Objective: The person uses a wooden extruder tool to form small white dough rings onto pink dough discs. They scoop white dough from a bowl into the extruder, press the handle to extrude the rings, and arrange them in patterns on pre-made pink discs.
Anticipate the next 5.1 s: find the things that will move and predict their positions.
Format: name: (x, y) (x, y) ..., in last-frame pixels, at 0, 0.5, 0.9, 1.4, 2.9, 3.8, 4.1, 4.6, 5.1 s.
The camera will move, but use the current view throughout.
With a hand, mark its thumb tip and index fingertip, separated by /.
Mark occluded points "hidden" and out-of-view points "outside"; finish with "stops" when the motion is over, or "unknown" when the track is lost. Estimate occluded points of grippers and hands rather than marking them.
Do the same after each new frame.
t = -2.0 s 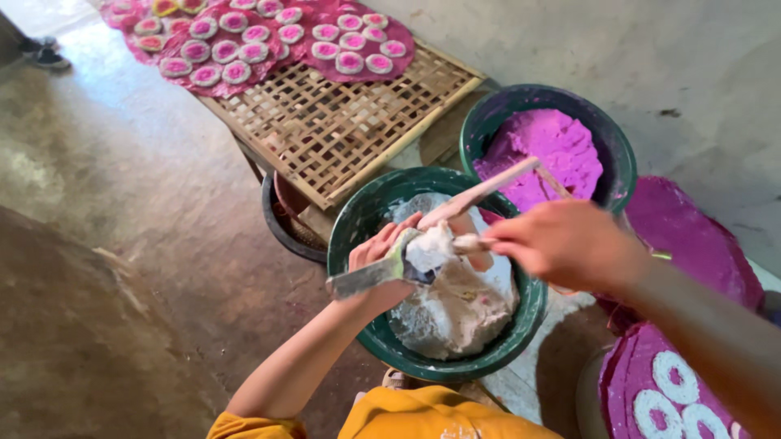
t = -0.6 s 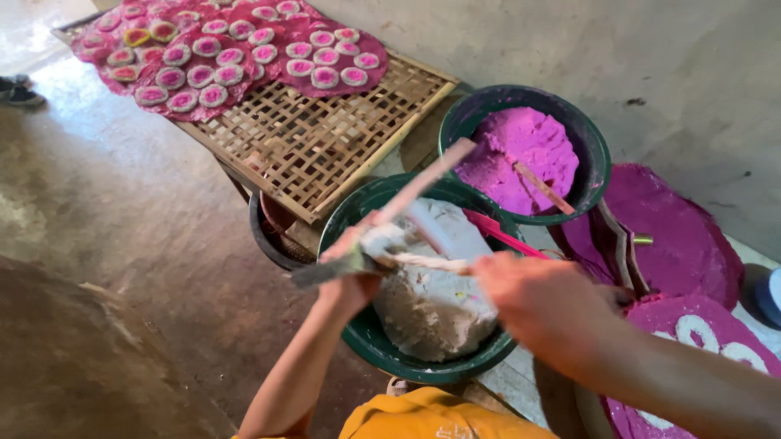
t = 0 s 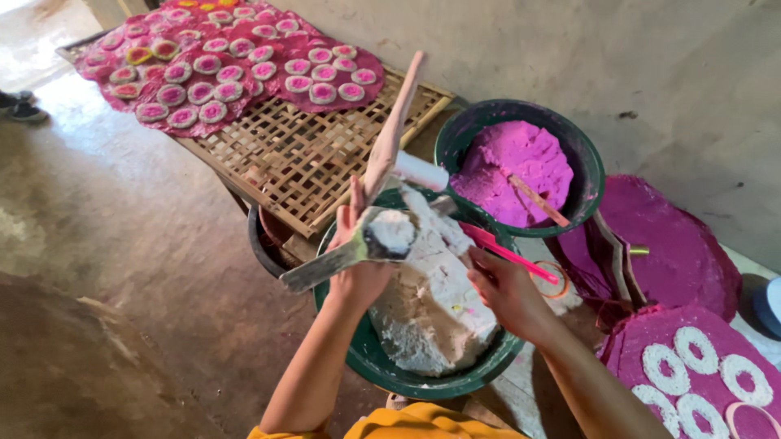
wooden extruder for white dough: (381, 229) (352, 211) (643, 385) outside outside outside outside outside outside
wooden stick for white dough: (451, 238) (422, 340) (424, 355) stops
pale pink plastic guide ring: (753, 422) (753, 422) (753, 422) (753, 422) (753, 422) (753, 422) (753, 422) (753, 422) outside
left hand: (399, 239)/(369, 190) (375, 240)/(371, 218) (585, 422)/(608, 396) outside outside (738, 330)/(755, 339) (756, 312)/(776, 329) (753, 333)/outside outside
right hand: (469, 283)/(468, 271) (462, 365)/(445, 331) outside outside outside outside outside outside outside

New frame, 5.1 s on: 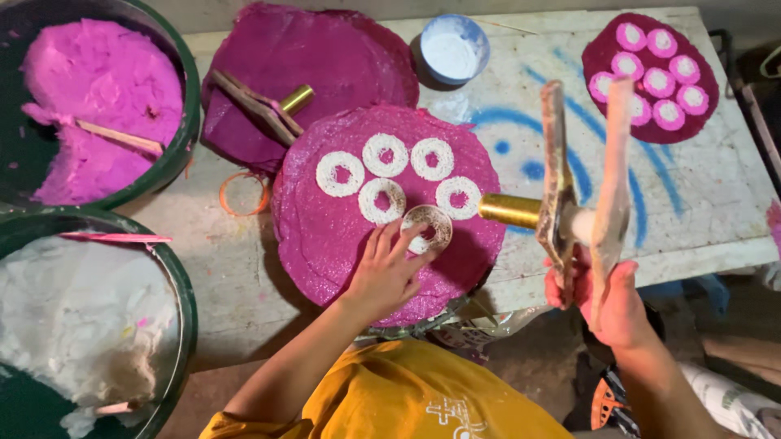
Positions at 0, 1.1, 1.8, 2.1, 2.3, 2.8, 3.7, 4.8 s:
wooden extruder for white dough: (574, 222) (597, 252) (457, 214) (345, 213) (317, 203) (321, 193) (337, 187) (555, 236)
pale pink plastic guide ring: (426, 229) (425, 234) (321, 227) (315, 234) (315, 234) (315, 234) (316, 228) (371, 268)
left hand: (419, 277)/(438, 250) (429, 268)/(414, 194) (329, 228)/(291, 169) (198, 168)/(244, 168) (175, 177)/(215, 180) (205, 174)/(231, 182) (267, 183)/(318, 184) (387, 303)/(349, 234)
right hand: (640, 267)/(551, 263) (650, 306)/(559, 287) (508, 242)/(459, 259) (399, 196)/(414, 238) (358, 192)/(398, 227) (350, 195)/(383, 207) (373, 189)/(386, 206) (586, 294)/(531, 289)

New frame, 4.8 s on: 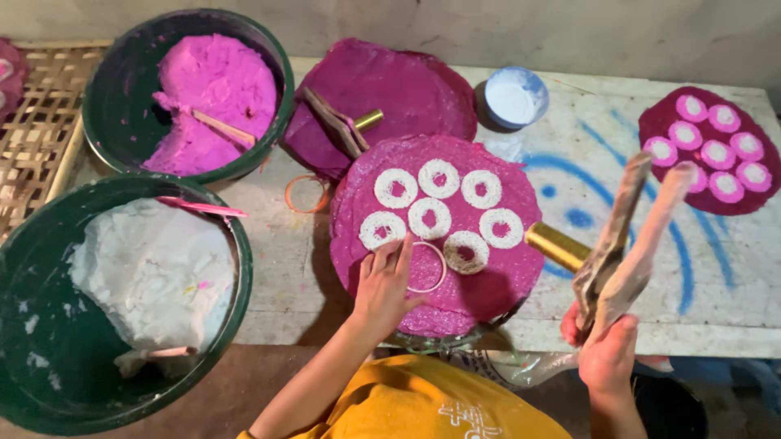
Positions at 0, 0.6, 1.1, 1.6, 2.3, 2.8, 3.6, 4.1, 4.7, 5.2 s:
wooden extruder for white dough: (607, 268) (412, 409) (170, 420) outside outside outside outside outside outside outside
wooden stick for white dough: (167, 352) (167, 352) (167, 352) (167, 352) (104, 283) (62, 321) (6, 310) outside (48, 302) (10, 207)
left hand: (432, 303)/(410, 231) (407, 419)/(417, 386) (170, 434)/(197, 389) outside outside outside (12, 325)/outside outside outside outside
right hand: (634, 329)/(574, 319) (478, 408)/(454, 361) (252, 422)/(253, 418) (66, 328)/(34, 291) (117, 296)/(121, 291) (54, 336)/(54, 328) outside outside (63, 318)/(55, 298) (51, 217)/(21, 195)

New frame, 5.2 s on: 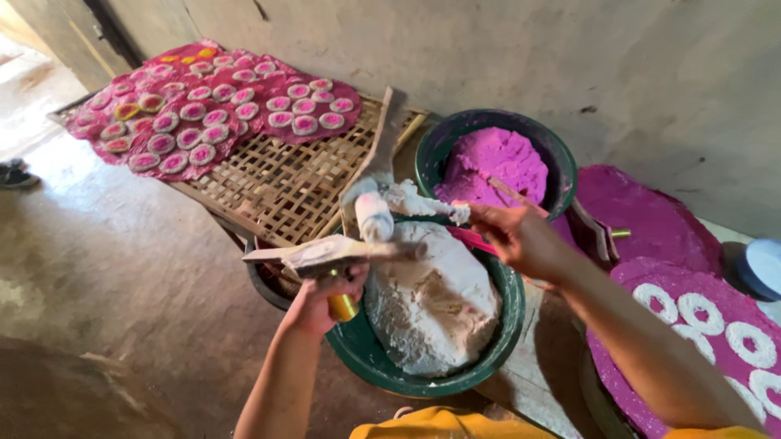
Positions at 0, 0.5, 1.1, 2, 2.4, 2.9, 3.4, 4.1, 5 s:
wooden extruder for white dough: (348, 244) (352, 251) (529, 321) outside outside outside outside outside outside
wooden stick for white dough: (449, 212) (447, 243) (433, 294) (410, 374) stops
left hand: (347, 289)/(356, 262) (353, 293)/(353, 249) (482, 373)/(507, 347) outside (739, 311)/(767, 295) (645, 289)/(662, 293) (659, 275)/(677, 282) (720, 322)/(733, 324) (730, 434)/(724, 359)
right hand: (476, 229)/(465, 208) (468, 264)/(464, 253) (618, 296)/(530, 238) outside outside outside outside outside outside

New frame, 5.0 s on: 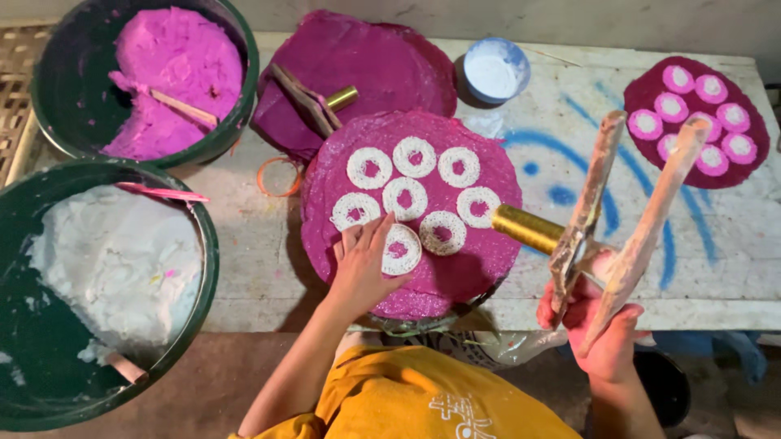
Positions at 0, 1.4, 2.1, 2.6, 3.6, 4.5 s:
wooden extruder for white dough: (592, 254) (519, 280) stops
wooden extruder for pink dough: (315, 104) (306, 104) (321, 24) (363, 198) (371, 190) (318, 436)
pale pink plastic guide ring: (397, 249) (281, 278) hidden hidden hidden (275, 291)
left hand: (407, 280)/(391, 217) (296, 291)/(260, 256) (274, 234)/(256, 194) (271, 124)/(291, 147) (323, 176)/(341, 177) (344, 387)/(361, 369)
right hand: (647, 318)/(563, 275) (324, 120)/(340, 101) (364, 82)/(356, 91) (419, 201)/(435, 236) (413, 197)/(419, 218) outside/(382, 378)

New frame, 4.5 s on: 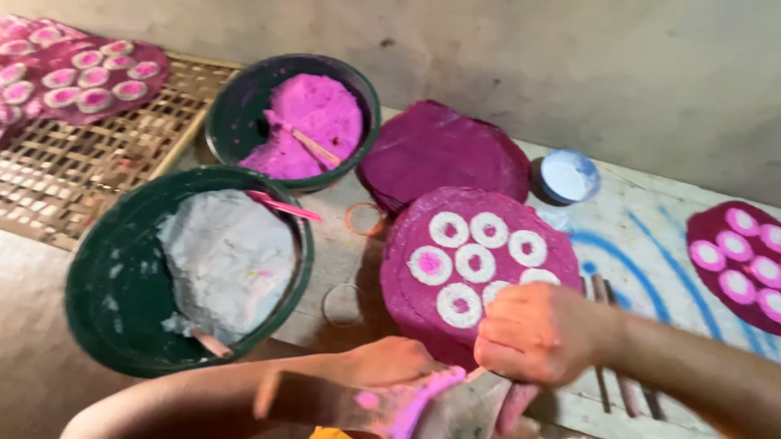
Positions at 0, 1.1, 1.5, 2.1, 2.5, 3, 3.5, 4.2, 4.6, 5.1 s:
wooden extruder for pink dough: (421, 402) (192, 177) (143, 171) (123, 152) (163, 162) (112, 154) (166, 161) (191, 171) (148, 155) (126, 146)
wooden stick for pink dough: (314, 146) (314, 146) (303, 140) (260, 170) (253, 190) (270, 200) (230, 217) (255, 161) (137, 130) (219, 159)
left hand: (427, 383)/(440, 374) (201, 209)/(205, 204) (160, 201)/(163, 195) (114, 189)/(151, 168) (174, 200)/(187, 197) (137, 158)/(114, 137) (169, 164)/(148, 138) (191, 185)/(185, 150) (166, 158)/(152, 139) (148, 159)/(123, 134)
right hand: (497, 426)/(490, 358) (259, 114)/(252, 76) (320, 155)/(321, 147) (284, 193)/(269, 163) (268, 200)/(258, 184) (287, 211)/(273, 194) (248, 222)/(237, 201) (221, 179)/(214, 169) (202, 162)/(153, 125) (244, 184)/(231, 159)

